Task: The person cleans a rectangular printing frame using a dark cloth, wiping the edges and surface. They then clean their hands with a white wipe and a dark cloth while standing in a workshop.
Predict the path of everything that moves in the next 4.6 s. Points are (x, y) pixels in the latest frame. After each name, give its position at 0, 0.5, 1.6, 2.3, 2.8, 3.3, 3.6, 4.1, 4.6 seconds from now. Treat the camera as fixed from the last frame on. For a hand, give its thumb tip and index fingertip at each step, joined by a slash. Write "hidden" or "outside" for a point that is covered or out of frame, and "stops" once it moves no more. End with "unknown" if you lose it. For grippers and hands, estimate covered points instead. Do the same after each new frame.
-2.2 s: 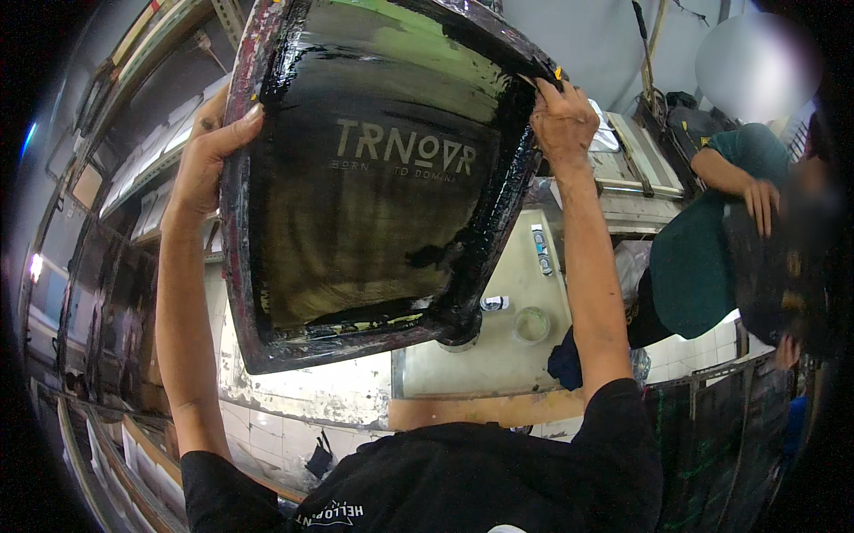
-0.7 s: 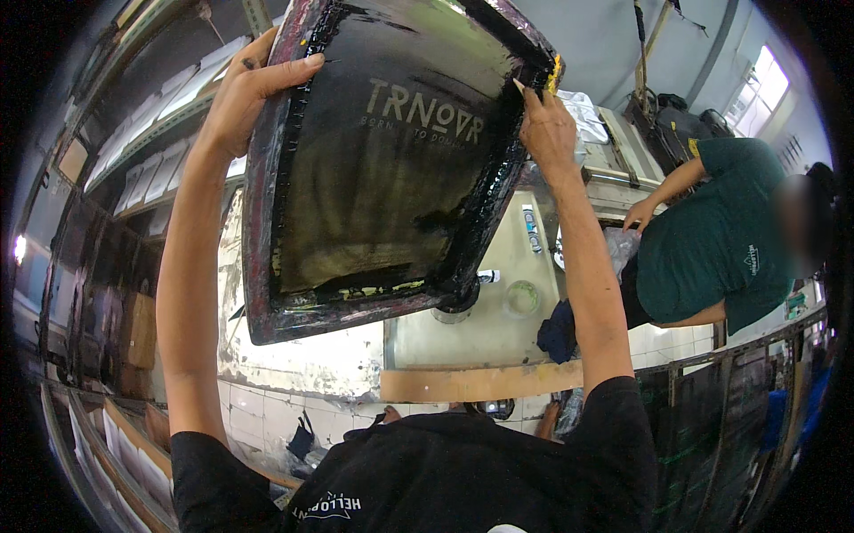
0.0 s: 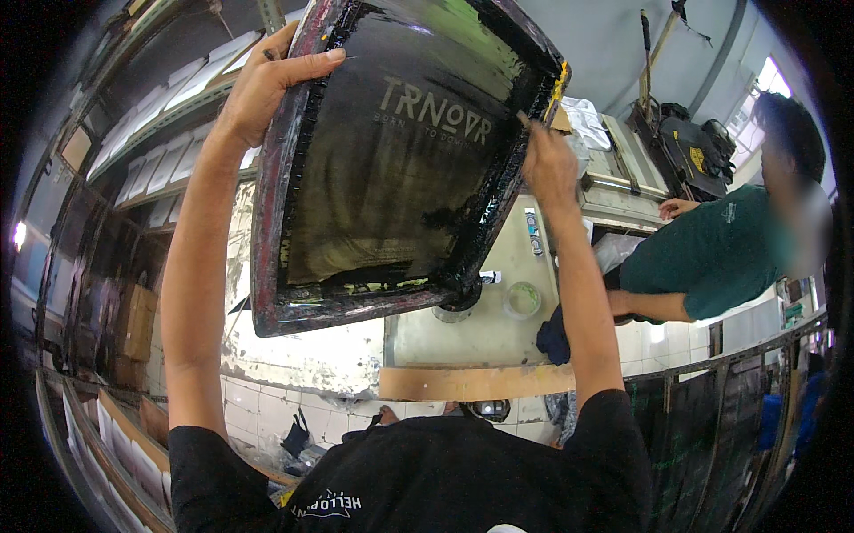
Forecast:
ink-stained screen printing frame: (400, 151) (403, 156) (400, 169) (381, 177) (375, 174) (382, 178) (386, 180) stops
small cardboard scraper: (523, 119) (504, 145) (465, 225) (450, 225) (329, 272) (442, 267) (441, 258) (490, 186) (510, 151)
left hand: (336, 53)/(337, 33) (335, 51)/(340, 30) (350, 54)/(349, 25) (364, 45)/(366, 29) (360, 49)/(364, 38) (368, 43)/(367, 27) (369, 44)/(367, 22) (364, 48)/(359, 15) (363, 53)/(366, 24)
right hand: (533, 139)/(531, 122) (520, 170)/(506, 143) (482, 252)/(470, 224) (467, 245)/(453, 223) (354, 308)/(338, 294) (452, 294)/(440, 279) (458, 287)/(440, 271) (510, 207)/(497, 188) (525, 173)/(515, 150)

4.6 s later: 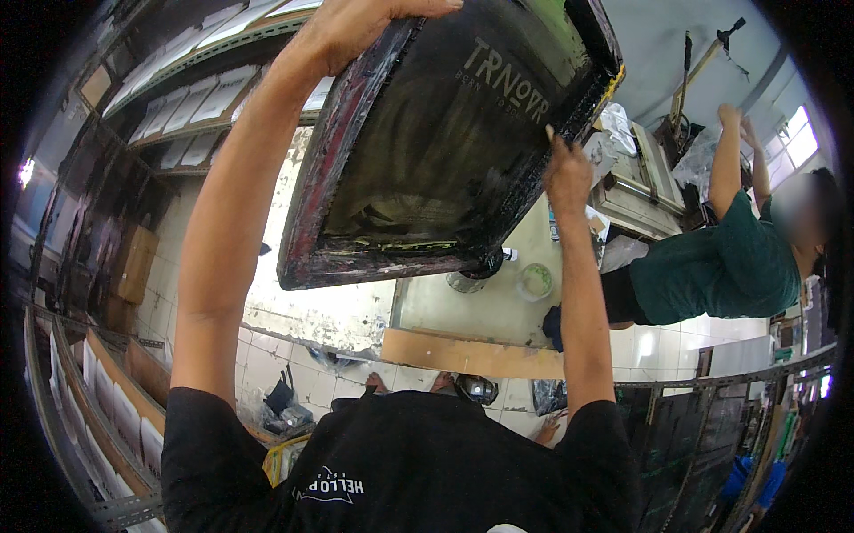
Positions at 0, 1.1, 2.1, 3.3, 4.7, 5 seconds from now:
ink-stained screen printing frame: (450, 129) (454, 139) (454, 146) (454, 150) (442, 141) (411, 145)
small cardboard scraper: (550, 132) (482, 248) hidden hidden (481, 269) (491, 257)
left hand: (456, 1)/outside (490, 6)/outside (530, 17)/outside (523, 23)/outside (458, 3)/outside outside
right hand: (561, 155)/(555, 132) (492, 264)/(477, 246) (494, 258)/(481, 244) (496, 264)/(482, 250) (499, 280)/(491, 264) (500, 275)/(496, 255)

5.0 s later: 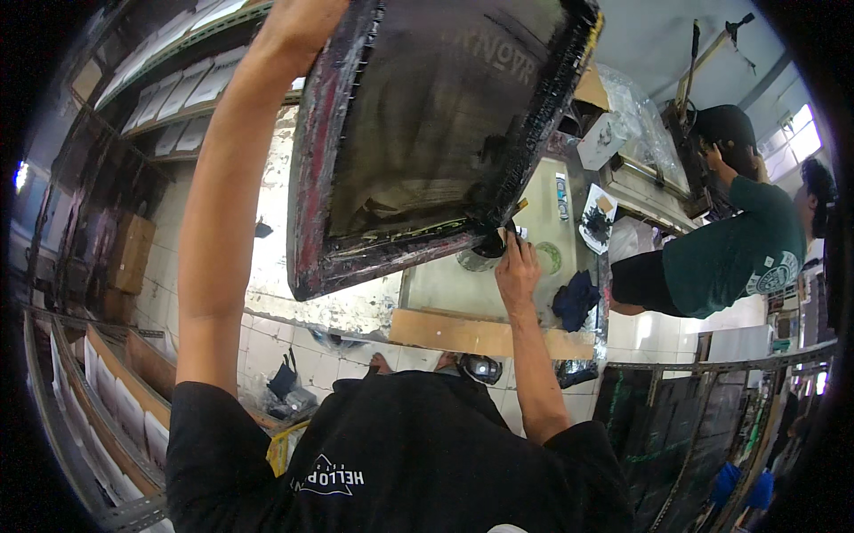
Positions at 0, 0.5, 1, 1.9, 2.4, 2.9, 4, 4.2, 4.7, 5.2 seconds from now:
ink-stained screen printing frame: (434, 116) (374, 126) (367, 135) (339, 130) (323, 161) (300, 152) (121, 363) (128, 382) (177, 439) (204, 500)
small cardboard scraper: (503, 235) (491, 232) (495, 246) (593, 225) (591, 223) (591, 223) (591, 223) hidden hidden hidden
dark navy cloth: (575, 301) (575, 301) (575, 301) (575, 301) (571, 302) (558, 253) (343, 176) (292, 130) (135, 144) (133, 344)
left hand: outside (285, 13)/(290, 13) (269, 34)/(276, 42) (218, 49)/(229, 54) (191, 82)/(201, 91) (119, 108)/(146, 101) (103, 474)/(100, 455) (130, 492)/(116, 473) outside outside
right hand: (510, 253)/(507, 233) (506, 249)/(499, 229) (508, 256)/(497, 236) (593, 246)/(601, 225) (561, 318)/(572, 298) (543, 253)/(549, 239) (341, 151)/(341, 148) (288, 105)/(285, 99) (107, 134)/(100, 157) (137, 359)/(122, 337)

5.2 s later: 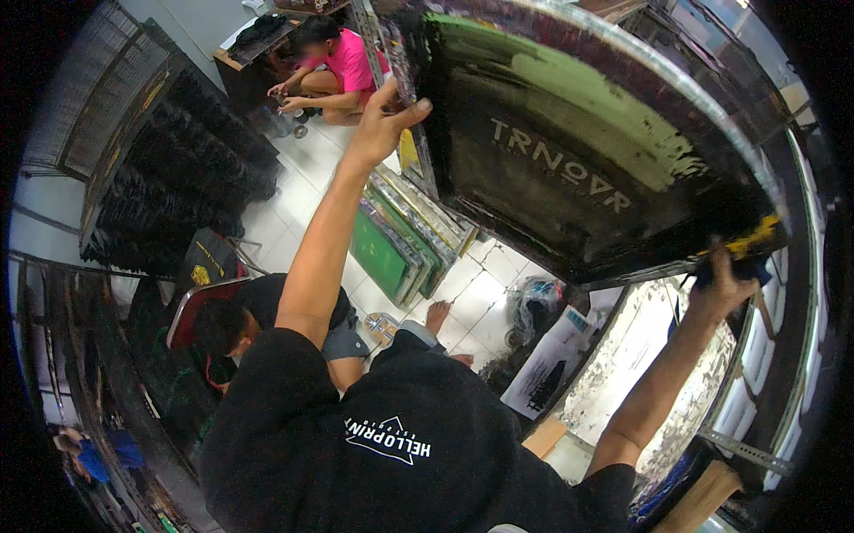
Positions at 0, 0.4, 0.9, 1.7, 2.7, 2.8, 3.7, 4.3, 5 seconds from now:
ink-stained screen printing frame: (560, 173) (493, 159) (457, 169) (365, 176) stops
dark navy cloth: (734, 270) (611, 231) (586, 219) (552, 203) (624, 324) (628, 327) (514, 334) (532, 338) (530, 325)
left hand: (428, 104)/(422, 87) (417, 99)/(415, 83) (405, 124)/(406, 113) (381, 143)/(415, 98) (610, 292)/(637, 245) (611, 297)/(640, 249) (474, 318)/(478, 298) (505, 314)/(504, 306) (533, 309)/(530, 309)
right hand: (717, 244)/(734, 235) (576, 219)/(602, 211) (507, 204)/(530, 194) (534, 206)/(547, 202) (632, 313)/(622, 311) (637, 320)/(626, 314) (521, 334)/(519, 331) (533, 333)/(532, 343) (532, 337)/(528, 345)

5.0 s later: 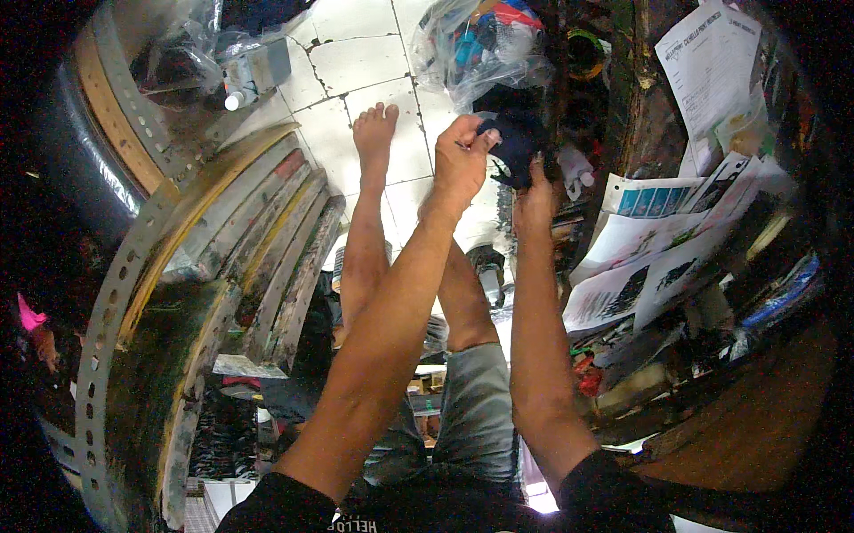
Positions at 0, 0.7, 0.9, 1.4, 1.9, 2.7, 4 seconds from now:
dark navy cloth: (516, 144) (509, 128) (510, 119) (506, 121) (480, 144) (538, 201) (554, 506)
left hand: (496, 131)/(490, 131) (488, 110)/(487, 112) (487, 106)/(486, 109) (493, 115)/(492, 122) (475, 119)/(480, 118) (534, 189)/(534, 181) (492, 492)/(532, 440)
right hand: (538, 155)/(540, 153) (548, 143)/(552, 139) (554, 132)/(558, 134) (542, 142)/(545, 137) (566, 193)/(565, 168) (551, 198)/(538, 179) (583, 532)/(590, 529)

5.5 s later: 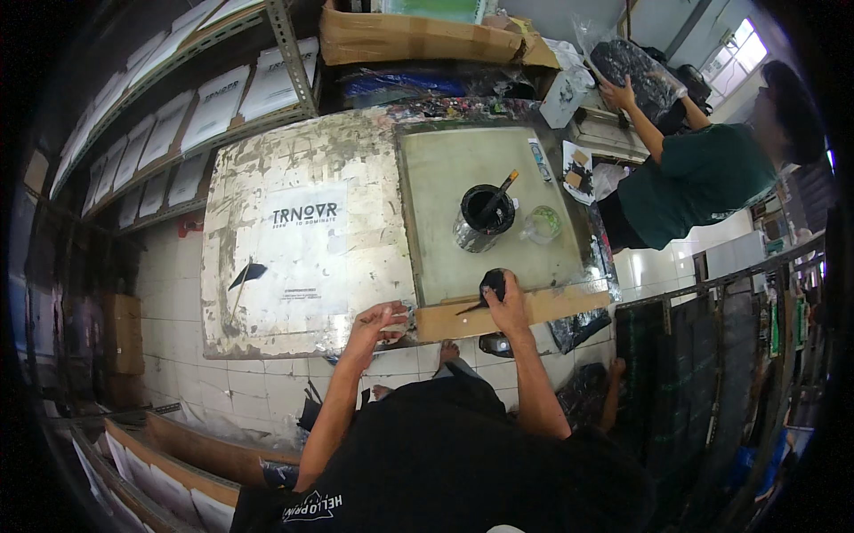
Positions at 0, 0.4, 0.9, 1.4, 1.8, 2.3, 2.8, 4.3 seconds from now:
dark navy cloth: (492, 286) (506, 283) (497, 281) (549, 339) (534, 428) (503, 443) (431, 412) (426, 404)
black ink can with stirring stick: (483, 217) (483, 217) (483, 217) (487, 217) (505, 221) (553, 375) (476, 365) (495, 311)
left hand: (391, 309)/(400, 304) (429, 287)/(419, 269) (462, 280)/(448, 262) (475, 246)/(490, 178) (494, 238)/(515, 176) (536, 391)/(569, 342) (471, 377)/(484, 341) (490, 330)/(484, 303)
right hand: (485, 293)/(493, 273) (507, 292)/(509, 276) (495, 281)/(489, 268) (545, 340)/(549, 330) (534, 427)/(538, 422) (503, 442)/(503, 441) (433, 410)/(435, 408) (426, 399)/(428, 400)

